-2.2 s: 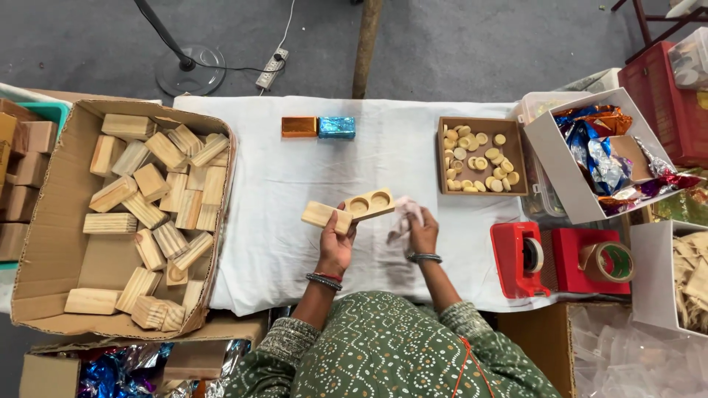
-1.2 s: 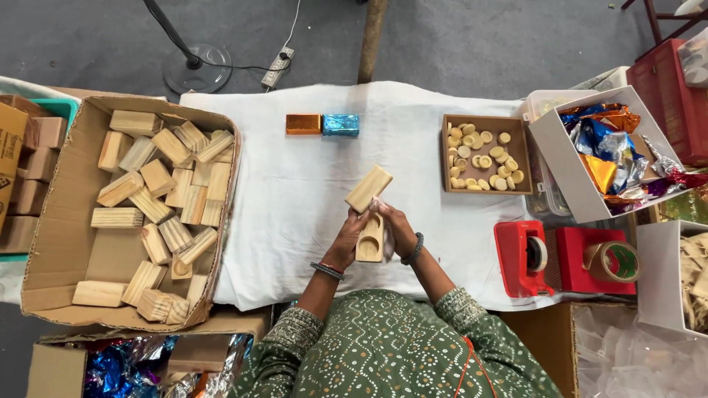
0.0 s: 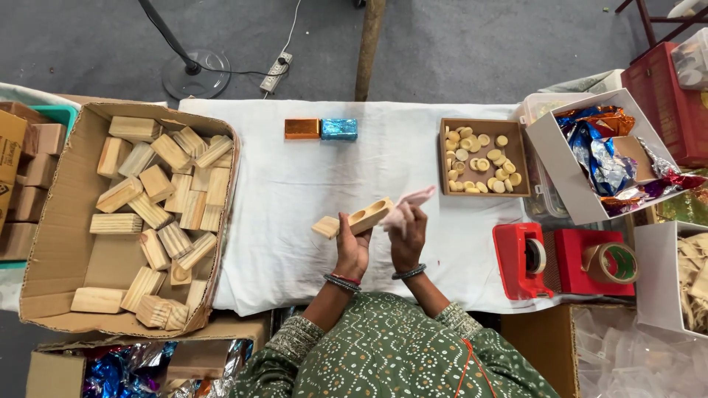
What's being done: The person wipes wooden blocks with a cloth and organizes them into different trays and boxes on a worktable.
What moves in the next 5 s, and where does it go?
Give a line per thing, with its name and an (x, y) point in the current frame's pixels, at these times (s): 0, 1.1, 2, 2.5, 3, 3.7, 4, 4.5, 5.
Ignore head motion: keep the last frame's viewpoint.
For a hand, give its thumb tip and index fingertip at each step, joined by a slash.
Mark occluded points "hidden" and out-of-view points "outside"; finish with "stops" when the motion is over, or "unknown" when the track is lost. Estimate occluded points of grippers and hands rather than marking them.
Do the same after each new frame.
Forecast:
wooden box with swivel lid: (358, 219) (368, 217) (363, 204) (375, 202) (383, 203) (368, 190) (384, 197) (381, 223) (383, 239)
pale pink cloth: (407, 208) (387, 249) (376, 236) (389, 248) (375, 252) (381, 234) (382, 244) (417, 211) (406, 215)
left hand: (339, 215)/(353, 212) (365, 214)/(373, 195) (368, 211)/(371, 212) (385, 210)/(385, 202) (388, 210)/(370, 224) (370, 193)/(374, 196) (387, 204)/(385, 199) (362, 191)/(388, 204) (392, 214)/(390, 227)
right hand: (398, 219)/(404, 202) (394, 219)/(371, 218) (375, 252)/(368, 229) (388, 230)/(384, 218) (378, 251)/(375, 234) (379, 253)/(375, 238) (383, 244)/(377, 227) (429, 225)/(420, 211) (401, 204)/(397, 208)

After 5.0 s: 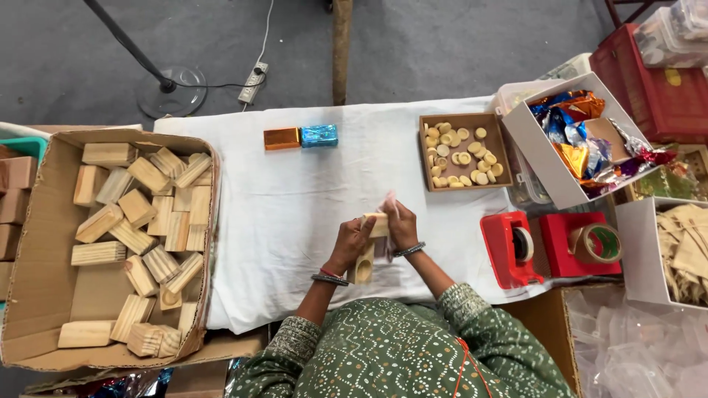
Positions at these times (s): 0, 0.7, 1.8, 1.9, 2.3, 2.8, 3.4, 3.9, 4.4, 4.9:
wooden box with swivel lid: (367, 243) (359, 235) (355, 224) (353, 214) (349, 209) (339, 207) (347, 214) (360, 211) (358, 212) (365, 215)
pale pink cloth: (388, 217) (410, 210) (361, 239) (367, 260) (352, 242) (384, 235) (365, 233) (391, 224) (374, 222) (389, 201)
left hand: (373, 218)/(373, 230) (345, 211)/(365, 220) (360, 211)/(352, 217) (355, 205)/(349, 212) (348, 197)/(344, 206) (312, 190)/(325, 187) (323, 200)/(333, 195) (330, 208)/(344, 201) (344, 218)/(345, 210) (352, 220)/(353, 208)
right hand: (382, 206)/(379, 210) (421, 192)/(415, 190) (356, 236)/(356, 230) (360, 232)/(359, 226) (355, 240)/(352, 233) (389, 218)/(381, 213) (367, 226)/(361, 216) (395, 209)/(397, 198) (373, 231)/(374, 217) (387, 198)/(380, 189)

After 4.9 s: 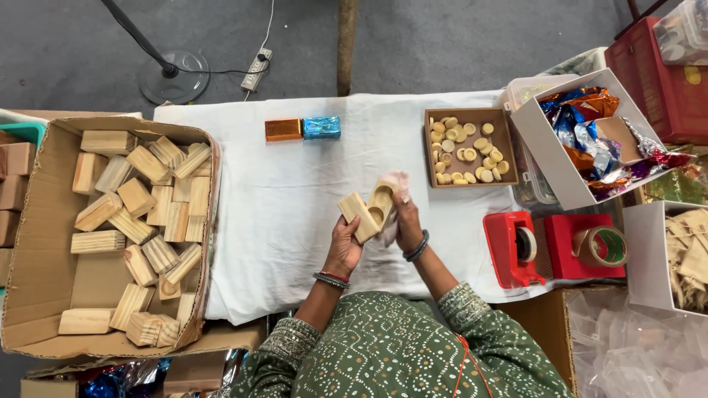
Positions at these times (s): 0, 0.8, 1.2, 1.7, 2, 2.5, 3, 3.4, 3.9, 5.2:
wooden box with swivel lid: (371, 210) (356, 213) (342, 217) (345, 213) (338, 211) (337, 213) (349, 215) (345, 203) stops
pale pink cloth: (395, 197) (382, 261) (394, 228) (369, 219) (385, 227) (387, 223) (396, 222) (414, 218) (419, 227) (419, 227)
small round wooden cup: (469, 154) (469, 154) (469, 154) (469, 154) (469, 154) (469, 154) (469, 154) (469, 154) (469, 154) (439, 202)
left hand: (357, 215)/(358, 203) (340, 209)/(336, 200) (322, 208)/(316, 200) (356, 235)/(348, 199) (348, 227)/(351, 205) (350, 226)/(351, 205) (356, 224)/(352, 201) (352, 211)/(344, 191) (361, 235)/(353, 222) (345, 246)/(349, 241)
right hand: (393, 193)/(386, 185) (388, 234)/(379, 241) (404, 214)/(394, 219) (372, 220)/(370, 213) (353, 230)/(350, 218) (354, 224)/(354, 217) (375, 226)/(372, 213) (412, 220)/(416, 209) (479, 166)/(485, 162) (432, 208)/(441, 194)

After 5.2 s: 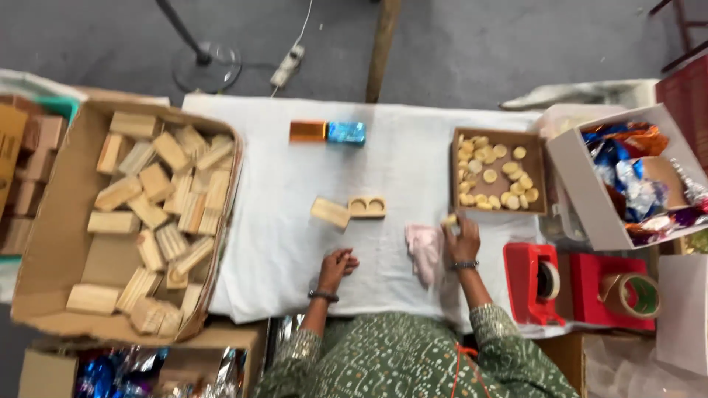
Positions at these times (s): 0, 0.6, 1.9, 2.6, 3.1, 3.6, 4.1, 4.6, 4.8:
pale pink cloth: (424, 251) (424, 251) (407, 231) (411, 230) (401, 251) (406, 231) (409, 228) (413, 236) (413, 229)
small round wooden cup: (449, 221) (360, 223) (400, 228) (394, 220) (398, 223) (386, 219) (404, 231) stops
left hand: (348, 254)/(352, 250) (345, 235)/(362, 234) (399, 228)/(404, 242) (387, 219)/(400, 214) (399, 236)/(403, 213) (376, 217)/(389, 221) (401, 233)/(407, 232) (406, 235)/(414, 230) (401, 230)/(404, 243)
right hand: (441, 226)/(452, 213) (360, 231)/(360, 212) (407, 234)/(408, 221) (416, 232)/(419, 219) (404, 232)/(402, 222) (414, 231)/(412, 217) stops

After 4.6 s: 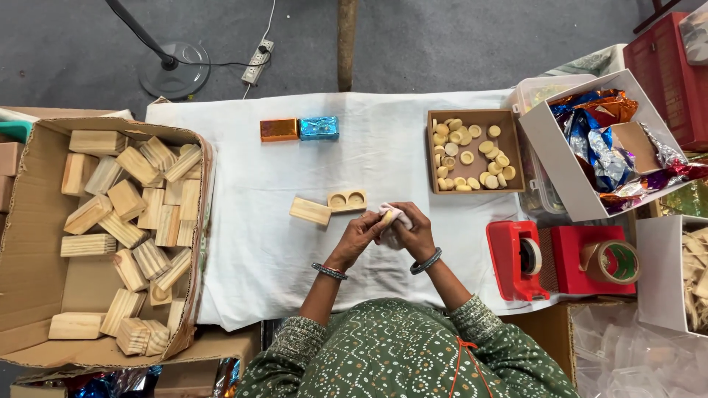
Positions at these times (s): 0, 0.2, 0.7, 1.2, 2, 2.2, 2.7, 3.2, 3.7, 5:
pale pink cloth: (394, 223) (393, 216) (387, 212) (393, 218) (391, 212) (393, 235) (379, 230) (375, 214) (378, 223) (385, 218)
small round wooden cup: (387, 219) (387, 221) (383, 218) (382, 214) (377, 212) (376, 211) (370, 214) (369, 212) (374, 206) (382, 216)
left hand: (385, 223)/(393, 217) (382, 218)/(386, 231) (383, 219)/(390, 218) (382, 223)/(385, 207) (378, 221)/(380, 204) (379, 220)/(377, 203) (374, 213)/(377, 210) (371, 211)/(375, 208) (368, 211)/(379, 203) (379, 222)/(384, 210)
right hand: (392, 221)/(389, 205) (393, 223)/(391, 206) (392, 222)/(391, 205) (393, 219)/(393, 206) (388, 225)/(381, 210) (392, 220)/(388, 212) (384, 217)/(385, 200) (382, 217)/(375, 198) (381, 227)/(381, 213) (388, 222)/(384, 205)

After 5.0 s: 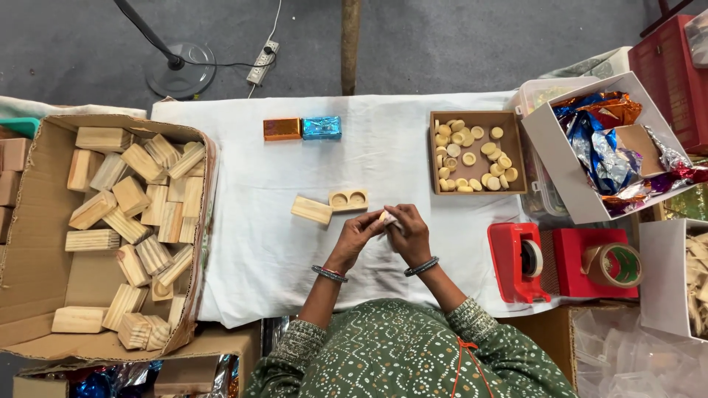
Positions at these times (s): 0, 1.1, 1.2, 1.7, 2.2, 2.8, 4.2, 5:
pale pink cloth: (386, 219) (405, 247) (405, 248) (401, 244) (419, 240) (419, 240) (434, 213) (487, 202)
small round wooden cup: (384, 217) (340, 200) stops
small round wooden cup: (469, 159) (469, 159) (469, 159) (469, 159) (469, 159) (473, 154) (380, 231) (379, 232)
left hand: (380, 222)/(385, 210) (339, 199)/(334, 194) (341, 199)/(338, 194) (355, 219)/(354, 217) (372, 242)/(378, 240) (377, 236)/(382, 236) (370, 230)/(381, 231) (371, 232)/(381, 233)
right hand: (390, 223)/(385, 206) (415, 241)/(417, 234) (415, 241)/(416, 233) (415, 233)/(424, 214) (479, 175)/(482, 175) (468, 167)/(470, 161) (432, 217)/(442, 206) (481, 203)/(502, 207)

